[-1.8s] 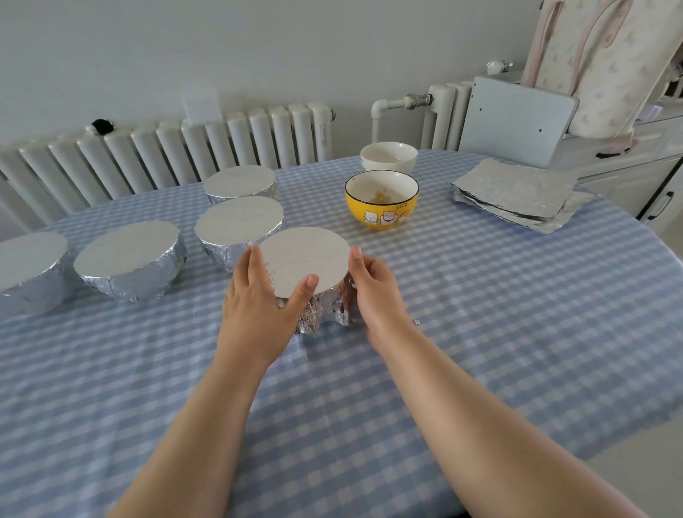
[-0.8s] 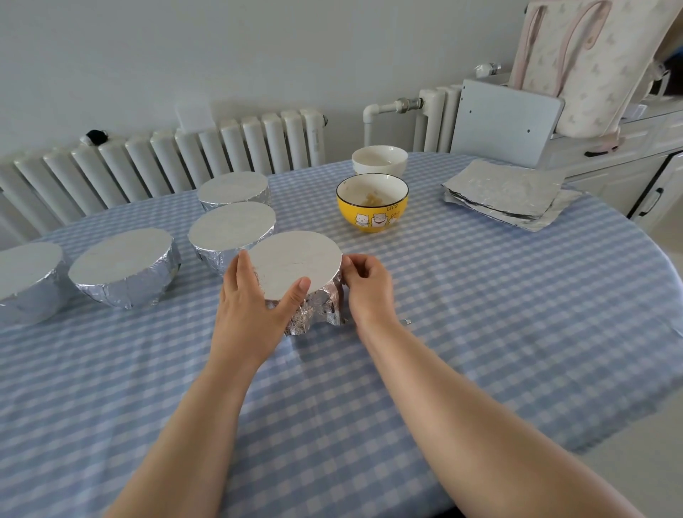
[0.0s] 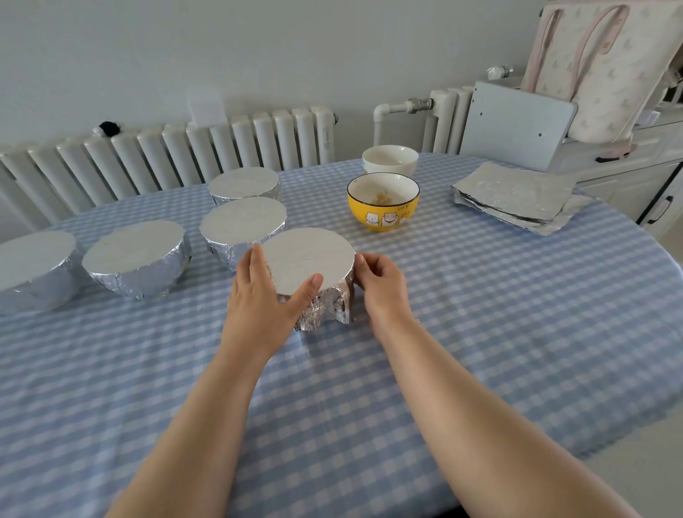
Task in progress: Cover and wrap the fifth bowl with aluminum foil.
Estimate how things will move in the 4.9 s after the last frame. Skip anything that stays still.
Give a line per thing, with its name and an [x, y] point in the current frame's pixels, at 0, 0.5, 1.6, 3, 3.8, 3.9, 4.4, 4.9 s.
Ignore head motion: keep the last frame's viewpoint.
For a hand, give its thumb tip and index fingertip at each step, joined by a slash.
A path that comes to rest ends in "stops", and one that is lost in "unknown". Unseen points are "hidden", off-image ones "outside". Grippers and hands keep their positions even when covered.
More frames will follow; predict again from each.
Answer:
left hand: [319, 278]/[255, 242] [320, 278]/[255, 243] [323, 277]/[261, 244] [313, 276]/[272, 241] [321, 272]/[270, 238] [318, 278]/[271, 242] stops
right hand: [355, 256]/[350, 260] [350, 252]/[345, 266] [370, 275]/[351, 245] [349, 263]/[344, 255] [351, 253]/[348, 264] [348, 256]/[345, 267] [355, 254]/[349, 258] [369, 238]/[353, 245]

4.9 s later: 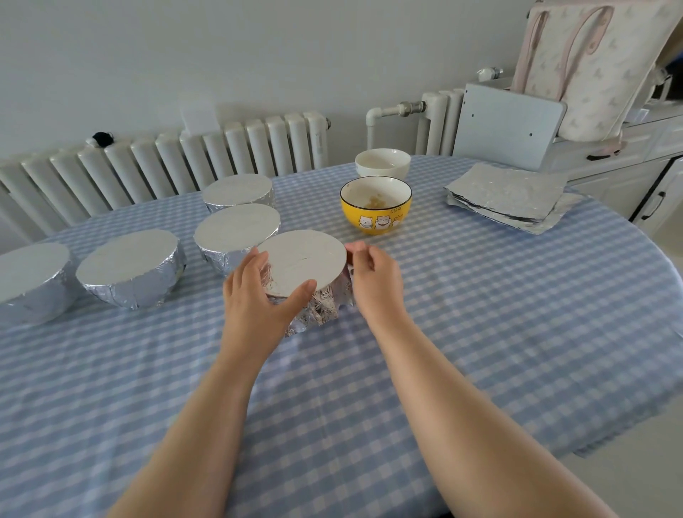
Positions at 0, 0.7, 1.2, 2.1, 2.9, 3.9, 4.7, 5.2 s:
left hand: [309, 282]/[265, 251] [310, 277]/[286, 253] [309, 277]/[287, 255] [313, 278]/[287, 257] [305, 280]/[266, 255] [312, 283]/[279, 251] [286, 269]/[262, 245] [289, 269]/[266, 249]
right hand: [362, 242]/[347, 249] [346, 251]/[344, 274] [348, 269]/[337, 266] [342, 293]/[341, 271] [337, 260]/[328, 264] [352, 275]/[329, 269] [336, 277]/[332, 277] [348, 263]/[339, 271]

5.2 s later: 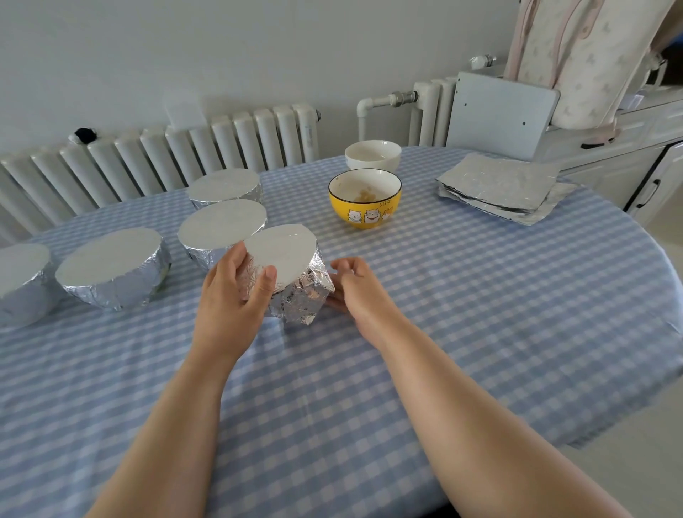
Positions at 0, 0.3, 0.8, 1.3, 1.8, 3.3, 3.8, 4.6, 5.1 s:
left hand: [272, 266]/[249, 246] [279, 266]/[248, 243] [289, 267]/[253, 245] [293, 276]/[254, 244] [302, 278]/[250, 243] [302, 305]/[236, 243] [299, 302]/[246, 254] [321, 288]/[237, 262] [303, 297]/[257, 246]
right hand: [335, 258]/[326, 266] [316, 253]/[321, 270] [325, 253]/[320, 265] [331, 253]/[323, 269] [336, 264]/[324, 269] [336, 258]/[335, 270] [337, 259]/[335, 259] [364, 249]/[355, 242] [329, 252]/[328, 262]

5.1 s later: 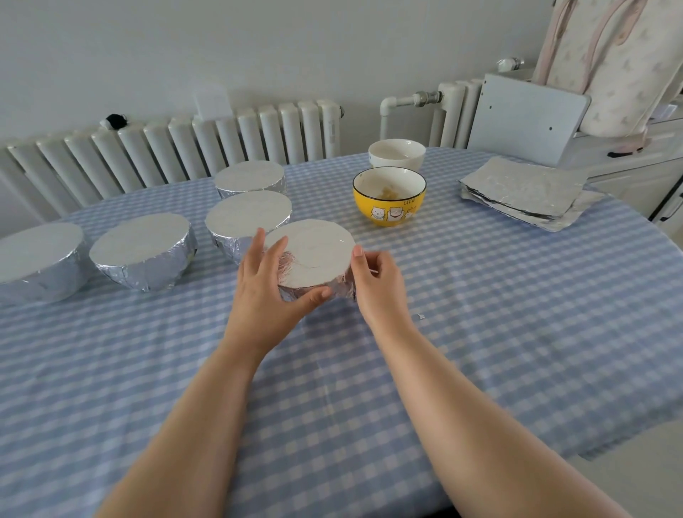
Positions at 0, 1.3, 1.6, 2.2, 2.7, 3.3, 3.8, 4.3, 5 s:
left hand: [330, 288]/[285, 236] [333, 283]/[275, 235] [334, 283]/[274, 236] [334, 284]/[276, 237] [336, 284]/[280, 236] [301, 260]/[277, 239] [331, 281]/[288, 240] [333, 283]/[286, 236] [341, 279]/[287, 236]
right hand: [356, 246]/[353, 256] [360, 256]/[354, 256] [361, 257]/[358, 253] [366, 261]/[355, 267] [364, 270]/[337, 277] [373, 236]/[348, 262] [360, 250]/[356, 263] [360, 255]/[352, 257] [353, 266]/[346, 260]

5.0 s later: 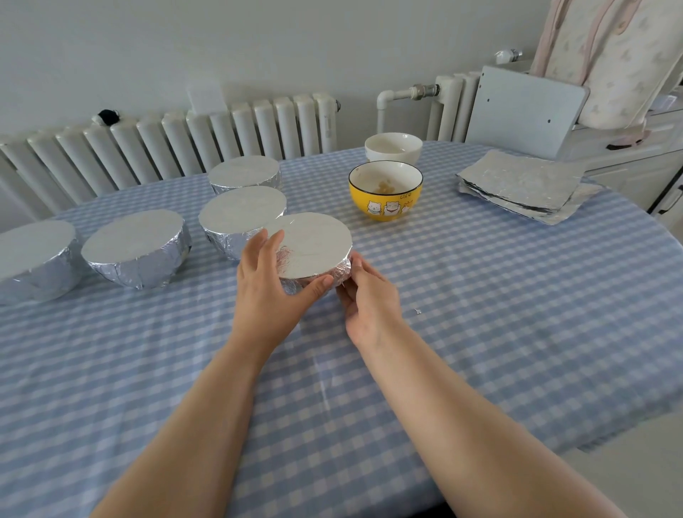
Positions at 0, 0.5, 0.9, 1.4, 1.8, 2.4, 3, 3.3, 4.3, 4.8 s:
foil-covered bowl: [305, 256] [307, 255] [306, 256] [306, 256] [306, 256] [306, 256] [308, 255] [308, 256] [324, 240] [323, 235]
left hand: [336, 275]/[281, 232] [331, 279]/[277, 229] [335, 277]/[277, 230] [329, 280]/[277, 229] [328, 281]/[276, 230] [333, 281]/[280, 231] [308, 269]/[275, 230] [265, 244]/[260, 241] [291, 244]/[305, 252] [314, 254]/[313, 254]
right hand: [349, 262]/[341, 256] [355, 262]/[325, 262] [332, 262]/[345, 253] [353, 258]/[346, 264] [354, 259]/[348, 264] [349, 273]/[346, 269] [360, 266]/[354, 264] [365, 241]/[352, 260] [355, 227]/[358, 244] [390, 188]/[385, 197]

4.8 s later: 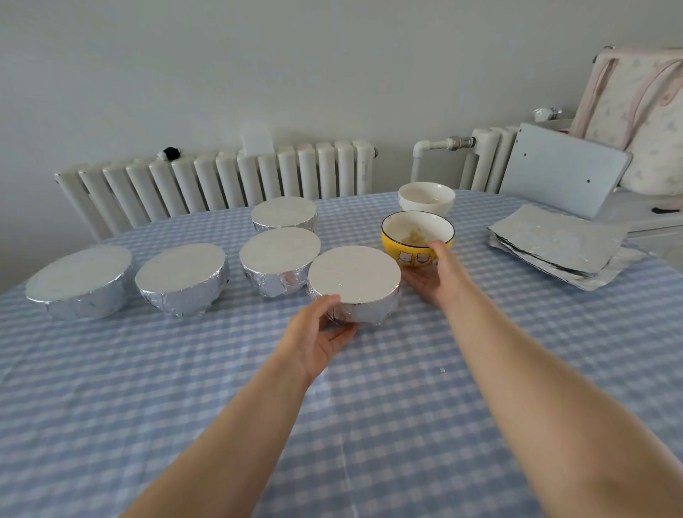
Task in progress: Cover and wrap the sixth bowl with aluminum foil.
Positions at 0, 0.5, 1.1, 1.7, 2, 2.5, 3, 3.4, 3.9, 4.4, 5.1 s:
foil-covered bowl: [354, 284] [370, 252] stops
yellow cartoon bowl: [417, 238] [466, 242] [376, 312] [356, 327] [357, 328] [358, 325] [357, 326] [357, 326] [360, 326] [340, 362] [351, 362]
aluminum foil sheet: [558, 239] [558, 239] [558, 239] [558, 239] [558, 239] [558, 240] [557, 245] [536, 259] [440, 211] [357, 312] [353, 306]
left hand: [343, 302]/[343, 300] [368, 265]/[364, 265] [323, 274]/[344, 285] [312, 293]/[337, 293] [318, 286]/[334, 291] [331, 285]/[342, 280] [328, 284]/[341, 284] [325, 279]/[342, 283] [312, 273]/[331, 282] [309, 287]/[296, 279] [342, 305]/[344, 269]
right hand: [422, 241]/[417, 249] [479, 249]/[466, 261] [415, 313]/[396, 325] [468, 273]/[467, 283] [480, 281]/[521, 257] [478, 277]/[534, 261] [493, 271]/[525, 266] [492, 274]/[524, 260] [463, 251]/[466, 251] [339, 374]/[345, 351] [353, 305]/[349, 273]

